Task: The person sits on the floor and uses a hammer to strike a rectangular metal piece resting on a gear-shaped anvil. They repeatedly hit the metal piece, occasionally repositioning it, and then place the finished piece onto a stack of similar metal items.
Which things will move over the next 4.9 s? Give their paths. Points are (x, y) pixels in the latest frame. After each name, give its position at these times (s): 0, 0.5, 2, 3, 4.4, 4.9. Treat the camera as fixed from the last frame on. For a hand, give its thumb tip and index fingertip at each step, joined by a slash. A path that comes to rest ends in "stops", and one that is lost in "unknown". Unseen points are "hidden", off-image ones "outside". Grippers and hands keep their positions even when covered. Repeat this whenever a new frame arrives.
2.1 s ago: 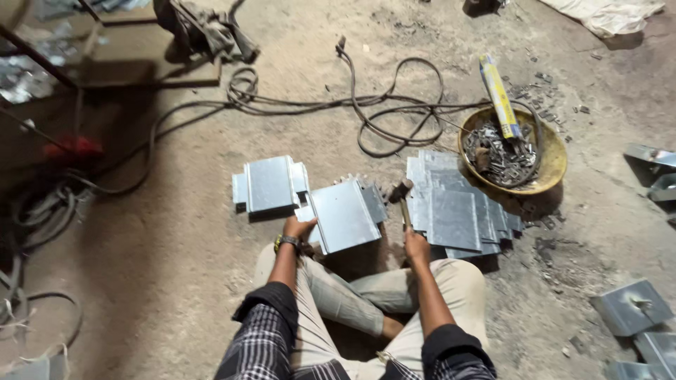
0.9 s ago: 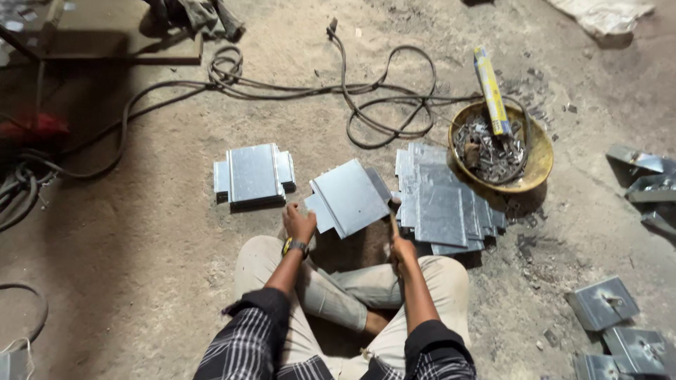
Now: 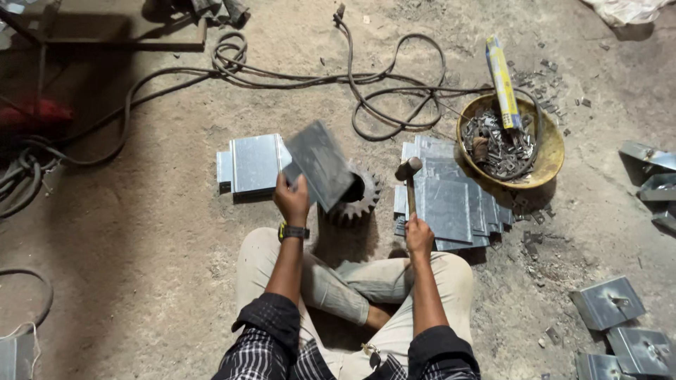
hammer with wooden handle: (410, 184) (419, 180) (404, 152) (501, 146) (548, 168) (416, 157)
galvanized metal plate with side tabs: (319, 166) (328, 194) (345, 203) stops
left hand: (305, 174)/(297, 172) (375, 180)/(373, 176) (323, 195)/(301, 189) stops
right hand: (415, 212)/(409, 224) (421, 213)/(415, 224) (406, 191)/(402, 204) (440, 189)/(433, 184) (455, 194)/(443, 186) (414, 194)/(408, 211)

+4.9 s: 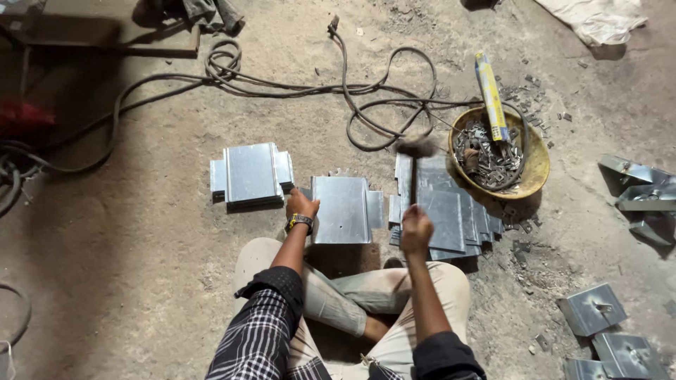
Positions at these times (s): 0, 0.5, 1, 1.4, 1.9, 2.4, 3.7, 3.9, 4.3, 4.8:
hammer with wooden handle: (414, 167) (388, 190) (512, 195) (389, 175) (444, 175) (521, 158) (415, 162) (562, 167) (382, 195) (598, 222)
galvanized metal plate with side tabs: (340, 209) (343, 206) (344, 204) (344, 200) (344, 198) (343, 197) (341, 192) (343, 195) (343, 193) (343, 189)
left hand: (319, 200)/(297, 194) (320, 197)/(299, 193) (322, 195)/(300, 191) (321, 192)/(297, 186) (322, 192)/(299, 187) (321, 190)/(299, 184) (319, 185)/(297, 182) stops
right hand: (413, 204)/(406, 219) (391, 209)/(392, 219) (447, 218)/(433, 207) (399, 212)/(395, 224) (419, 205)/(411, 200) (459, 203)/(444, 197) (417, 204)/(405, 222) (483, 209)/(457, 199) (395, 219)/(392, 229) (497, 227)/(466, 201)

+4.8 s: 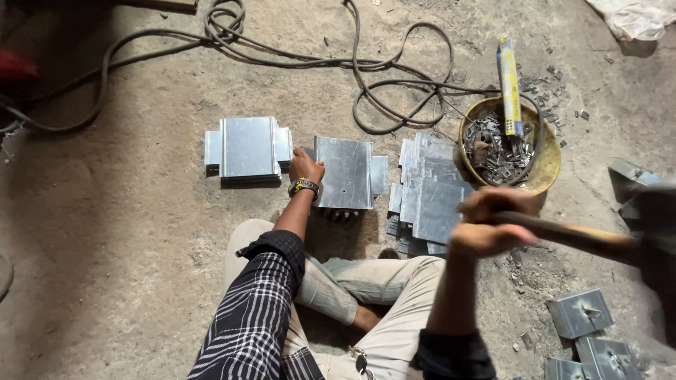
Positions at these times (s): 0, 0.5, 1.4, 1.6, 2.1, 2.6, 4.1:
hammer with wooden handle: (618, 247) (458, 150) (584, 205) (436, 185) (535, 195) (400, 160) (442, 155)
galvanized metal plate with side tabs: (343, 172) (342, 168) (344, 168) (343, 168) (342, 165) (342, 161) (341, 159)
left hand: (321, 163)/(299, 157) (320, 157)/(297, 152) (322, 156)/(300, 149) (322, 158)/(301, 151) (321, 155)/(301, 149) (319, 152)/(296, 145) (319, 149)/(298, 145)
right hand: (509, 239)/(477, 205) (437, 204)/(429, 195) (479, 223)/(461, 200) (413, 215)/(405, 217) (466, 225)/(443, 210) (401, 203)/(394, 218) (420, 205)/(410, 210)

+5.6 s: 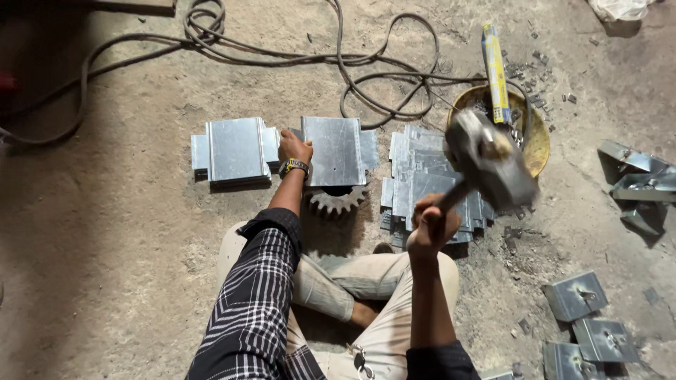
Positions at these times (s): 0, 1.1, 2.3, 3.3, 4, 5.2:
hammer with wooden handle: (473, 176) (392, 178) (371, 184) (371, 180) (384, 179) (389, 168)
galvanized metal plate with side tabs: (333, 151) (331, 152) (331, 155) (331, 158) (332, 164) (330, 166)
right hand: (429, 213)/(416, 212) (391, 219)/(389, 231) (386, 214)/(382, 223) (382, 217)/(380, 225) (381, 211)/(384, 216) (392, 212)/(390, 219)

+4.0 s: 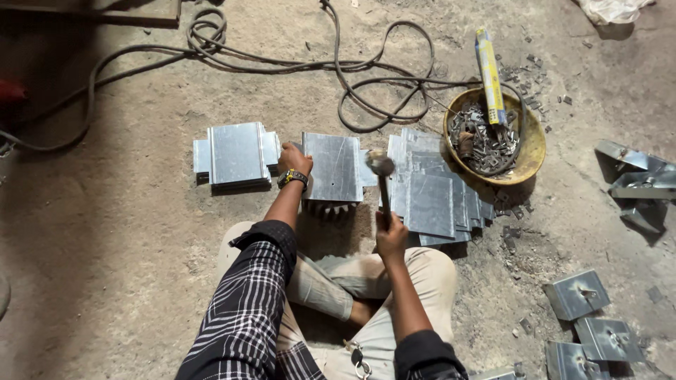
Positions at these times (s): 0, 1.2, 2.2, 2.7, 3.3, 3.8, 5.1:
hammer with wooden handle: (382, 180) (387, 170) (389, 166) (384, 172) (366, 185) (373, 174) (376, 171)
galvanized metal plate with side tabs: (332, 167) (330, 169) (333, 176) (332, 176) (328, 172) (329, 174) (329, 180)

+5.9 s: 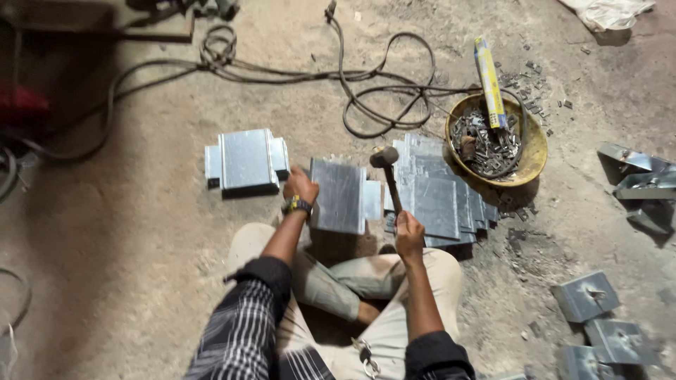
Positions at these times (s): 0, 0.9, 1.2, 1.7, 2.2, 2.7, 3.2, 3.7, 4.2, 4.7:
hammer with wooden handle: (389, 173) (374, 185) (391, 175) (385, 182) (377, 182) (381, 189) (393, 168) (391, 162) (384, 171) (427, 171)
galvanized metal plate with side tabs: (338, 196) (338, 200) (339, 202) (341, 201) (341, 198) (344, 201) (366, 224) (372, 217) (376, 215) (337, 174)
left hand: (316, 184)/(296, 175) (318, 188)/(296, 179) (318, 188)/(294, 176) (319, 186)/(298, 177) (321, 186)/(297, 176) (321, 190)/(298, 181) (352, 204)/(335, 195) (356, 190)/(343, 183) (357, 191)/(343, 184) (304, 160)/(288, 162)
right hand: (403, 213)/(399, 223) (391, 209)/(390, 218) (399, 213)/(395, 223) (395, 216)/(393, 226) (392, 214)/(390, 220) (394, 215)/(391, 223) (400, 210)/(393, 223) (394, 203)/(387, 216) (388, 207)/(383, 217) (423, 212)/(412, 223)

